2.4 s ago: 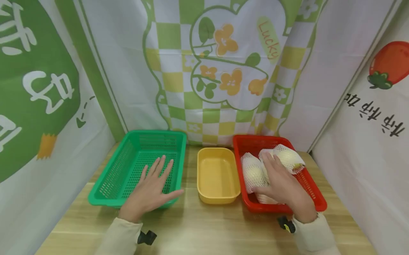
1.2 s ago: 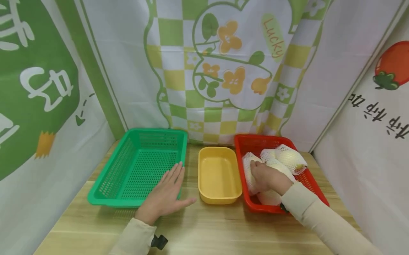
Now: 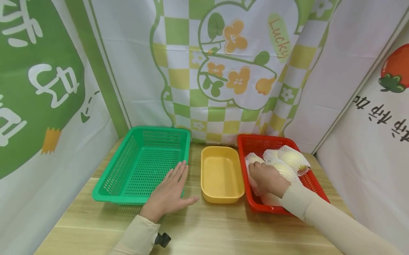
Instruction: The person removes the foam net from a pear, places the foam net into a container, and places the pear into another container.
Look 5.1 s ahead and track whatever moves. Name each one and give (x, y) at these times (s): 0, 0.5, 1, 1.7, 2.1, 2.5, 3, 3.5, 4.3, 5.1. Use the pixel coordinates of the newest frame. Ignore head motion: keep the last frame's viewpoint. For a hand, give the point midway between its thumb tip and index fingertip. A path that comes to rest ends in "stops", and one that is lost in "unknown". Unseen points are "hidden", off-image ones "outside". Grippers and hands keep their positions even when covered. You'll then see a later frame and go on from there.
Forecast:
yellow pear: (254, 175) (256, 177) (245, 176) (216, 230) (215, 240) (214, 238) (215, 224) (217, 222) (223, 221) (222, 221)
white foam net: (252, 170) (254, 175) (242, 174) (213, 228) (211, 239) (211, 238) (213, 224) (214, 222) (222, 220) (222, 220)
right hand: (248, 180) (250, 178) (239, 175) (211, 224) (208, 235) (209, 232) (211, 222) (213, 220) stops

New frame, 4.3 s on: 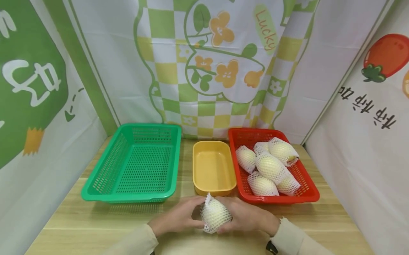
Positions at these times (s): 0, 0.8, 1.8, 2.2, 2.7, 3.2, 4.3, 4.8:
yellow pear: (215, 214) (215, 214) (206, 220) (199, 217) (198, 221) (193, 221) (189, 218) (189, 219)
white foam net: (215, 213) (215, 214) (212, 218) (210, 215) (210, 220) (212, 224) (237, 213) (224, 164)
left hand: (205, 210) (208, 211) (205, 217) (199, 215) (198, 221) (194, 219) (188, 213) (188, 214)
right hand: (206, 213) (207, 214) (208, 219) (212, 216) (205, 223) (210, 224) (235, 207) (224, 166)

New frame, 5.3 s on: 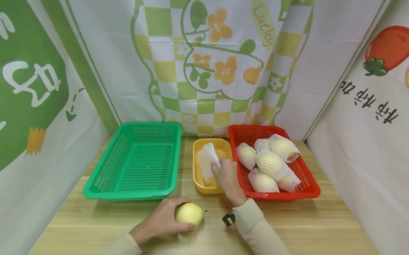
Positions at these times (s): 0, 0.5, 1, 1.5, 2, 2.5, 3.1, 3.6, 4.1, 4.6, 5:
yellow pear: (190, 216) (190, 215) (191, 216) (189, 218) (188, 221) (171, 192) (156, 176) (160, 181) (160, 181) (155, 180) (155, 180)
white foam net: (209, 162) (208, 168) (212, 169) (216, 171) stops
left hand: (189, 211) (189, 211) (190, 213) (189, 217) (187, 220) (174, 190) (157, 172) (159, 178) (159, 172) (177, 179) (178, 180)
right hand: (209, 164) (208, 173) (207, 166) (219, 174) (222, 178) stops

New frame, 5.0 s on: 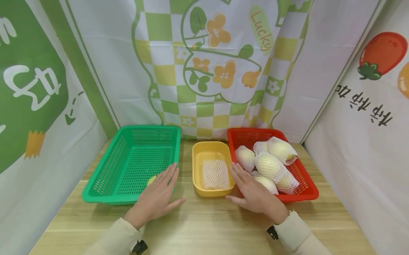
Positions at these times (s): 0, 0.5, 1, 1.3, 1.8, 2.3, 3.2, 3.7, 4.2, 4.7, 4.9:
yellow pear: (268, 166) (266, 164) (265, 164) (263, 159) (239, 169) (213, 211) (220, 216) (218, 216) (216, 217) (205, 216) (204, 216)
white foam net: (270, 167) (265, 163) (263, 164) (261, 159) (237, 169) (212, 211) (220, 216) (220, 216) (218, 217) (215, 217) (214, 217)
right hand: (223, 180) (256, 159) (254, 163) (251, 158) (227, 169) (205, 208) (215, 211) (214, 212) (212, 212) (215, 217) (207, 216)

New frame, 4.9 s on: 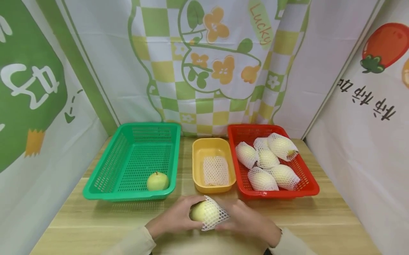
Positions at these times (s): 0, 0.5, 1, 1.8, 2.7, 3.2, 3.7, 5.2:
yellow pear: (204, 213) (198, 213) (193, 213) (195, 213) (196, 213) (197, 213) (196, 213) (185, 204)
white foam net: (214, 214) (218, 216) (228, 206) (212, 163) (207, 169) (209, 170) (214, 169) (214, 169)
left hand: (201, 211) (197, 208) (192, 209) (193, 210) (194, 209) (194, 209) (194, 208) (182, 203)
right hand: (207, 213) (215, 217) (224, 205) (210, 163) (207, 168) (208, 164) (214, 161) (224, 180)

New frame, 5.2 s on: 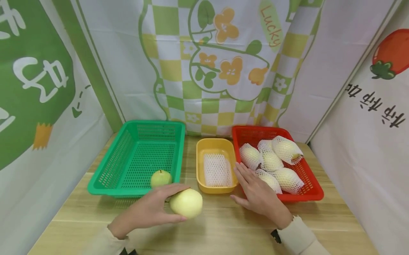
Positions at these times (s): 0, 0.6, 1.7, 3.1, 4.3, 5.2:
yellow pear: (187, 203) (146, 174) (141, 182) stops
left hand: (184, 201) (145, 175) (139, 184) (179, 184) unknown
right hand: (226, 181) (227, 180) (227, 180) (227, 180) (270, 146) (275, 149)

